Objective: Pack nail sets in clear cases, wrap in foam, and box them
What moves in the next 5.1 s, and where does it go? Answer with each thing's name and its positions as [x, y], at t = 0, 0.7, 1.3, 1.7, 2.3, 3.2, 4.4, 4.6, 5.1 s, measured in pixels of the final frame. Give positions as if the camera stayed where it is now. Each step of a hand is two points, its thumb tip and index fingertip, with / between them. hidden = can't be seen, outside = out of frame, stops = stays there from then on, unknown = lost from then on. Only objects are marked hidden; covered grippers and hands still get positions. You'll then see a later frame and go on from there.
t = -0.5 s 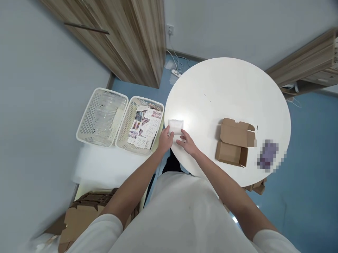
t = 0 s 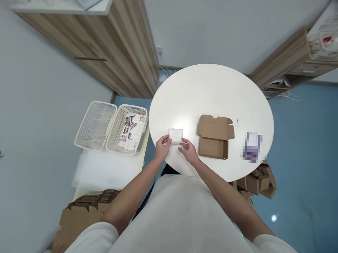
white foam-wrapped nail case: [176, 136] [215, 147] [214, 149] [216, 149] [216, 149] hidden hidden hidden hidden
brown cardboard mailer box: [214, 138] [214, 138] [214, 138] [214, 138] [219, 138] [217, 153] stops
left hand: [171, 140]/[170, 136] [213, 151]/[210, 149] [216, 155]/[210, 152] unknown
right hand: [179, 148]/[182, 138] [216, 161]/[217, 149] [214, 161]/[215, 151] [242, 142]/[236, 142] [247, 133]/[231, 134] [242, 154]/[229, 149] [232, 163]/[230, 151] [237, 156]/[230, 149] [238, 153]/[229, 149]

